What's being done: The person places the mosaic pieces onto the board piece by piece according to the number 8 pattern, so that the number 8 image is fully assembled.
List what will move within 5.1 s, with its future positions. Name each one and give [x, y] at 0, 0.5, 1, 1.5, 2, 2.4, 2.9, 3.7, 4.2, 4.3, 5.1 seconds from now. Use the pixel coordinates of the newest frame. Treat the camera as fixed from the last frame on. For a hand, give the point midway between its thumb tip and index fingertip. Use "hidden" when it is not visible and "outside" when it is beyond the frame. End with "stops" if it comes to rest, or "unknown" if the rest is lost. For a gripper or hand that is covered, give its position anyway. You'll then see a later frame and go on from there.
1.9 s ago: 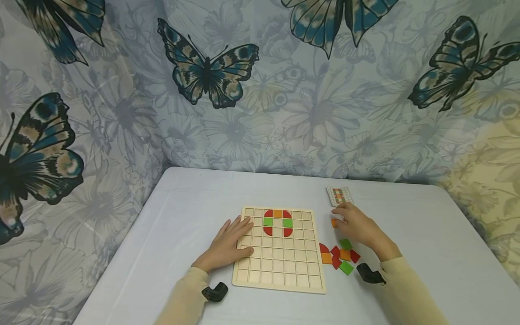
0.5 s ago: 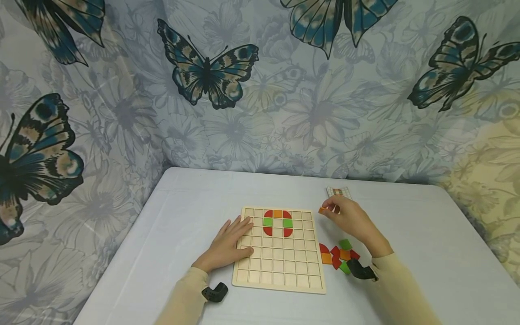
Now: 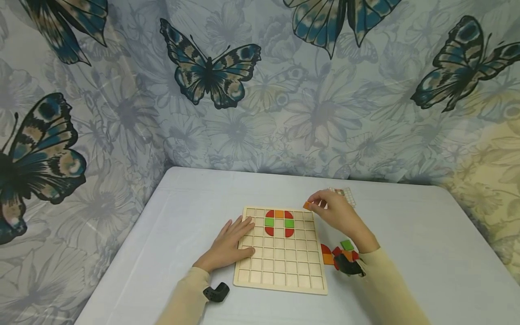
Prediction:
orange square mosaic tile: [308, 206] [293, 210] [282, 216] [280, 226] [280, 231] stops
right hand: [316, 207] [301, 210] [290, 218] [287, 225] [286, 229] [285, 230] [282, 229] [279, 227] [279, 226] [279, 227] [289, 214]

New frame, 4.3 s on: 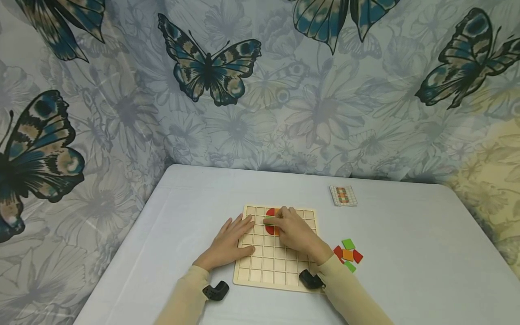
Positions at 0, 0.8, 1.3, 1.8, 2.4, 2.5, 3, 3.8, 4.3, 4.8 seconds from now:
red quarter-circle mosaic tile: [326, 248] [326, 248] [326, 248] [326, 248] [326, 248] [326, 248] [326, 248] [326, 248] [327, 247] [317, 229]
right hand: [280, 226] [289, 213] [304, 209] [329, 220] [337, 234] [337, 235] [349, 240] [334, 250] [334, 253] [327, 233]

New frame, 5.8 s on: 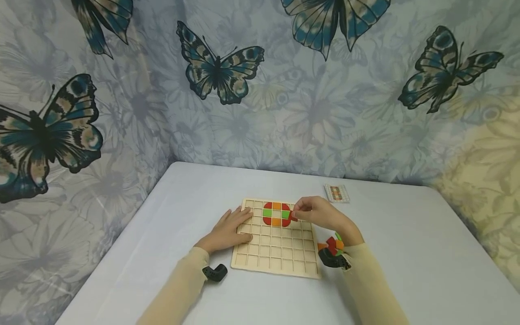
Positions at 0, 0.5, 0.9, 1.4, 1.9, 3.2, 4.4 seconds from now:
red quarter-circle mosaic tile: [293, 216] [290, 222] [287, 228] [286, 233] stops
right hand: [301, 215] [298, 221] [296, 227] [293, 231] [294, 232] [334, 222] [330, 232]

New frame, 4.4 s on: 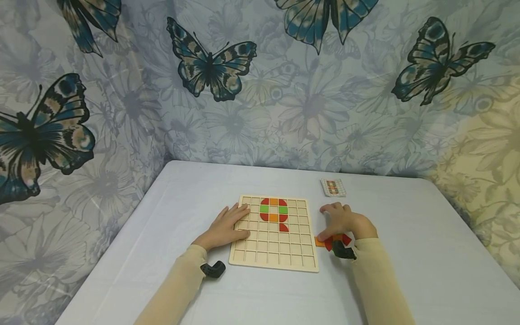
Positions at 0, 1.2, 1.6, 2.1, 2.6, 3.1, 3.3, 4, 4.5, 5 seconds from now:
orange square mosaic tile: [320, 242] [315, 222] [313, 214] [306, 211] [298, 206] [282, 214] [279, 217] [275, 221] [274, 225] [274, 226]
right hand: [327, 226] [324, 223] [319, 214] [313, 211] [306, 206] [291, 215] [287, 218] [283, 220] [282, 223] [281, 225]

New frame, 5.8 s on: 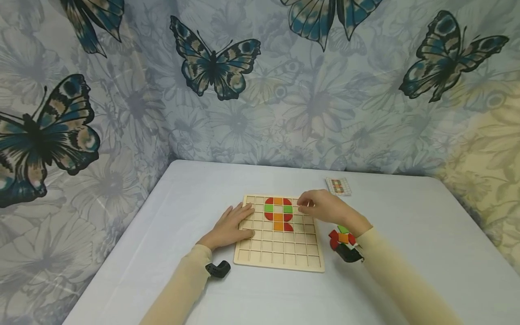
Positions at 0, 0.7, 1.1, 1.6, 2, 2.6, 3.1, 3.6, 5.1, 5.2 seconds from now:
red quarter-circle mosaic tile: [333, 235] [333, 235] [333, 235] [333, 235] [334, 234] [336, 231] [329, 215] [310, 203] [272, 210] [270, 212]
right hand: [306, 209] [344, 211] [348, 223] [343, 233] [340, 240] [344, 235] [334, 217] [317, 202] [278, 208] [276, 209]

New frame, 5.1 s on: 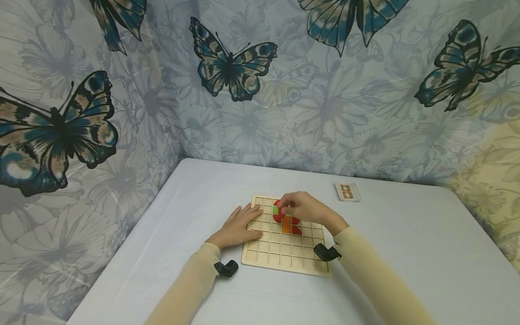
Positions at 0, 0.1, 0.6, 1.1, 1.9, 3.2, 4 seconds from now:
red quarter-circle mosaic tile: [281, 212] [279, 214] [277, 218] [276, 222] [276, 227] stops
right hand: [287, 210] [286, 211] [287, 216] [285, 221] [284, 227] [301, 219] [344, 218]

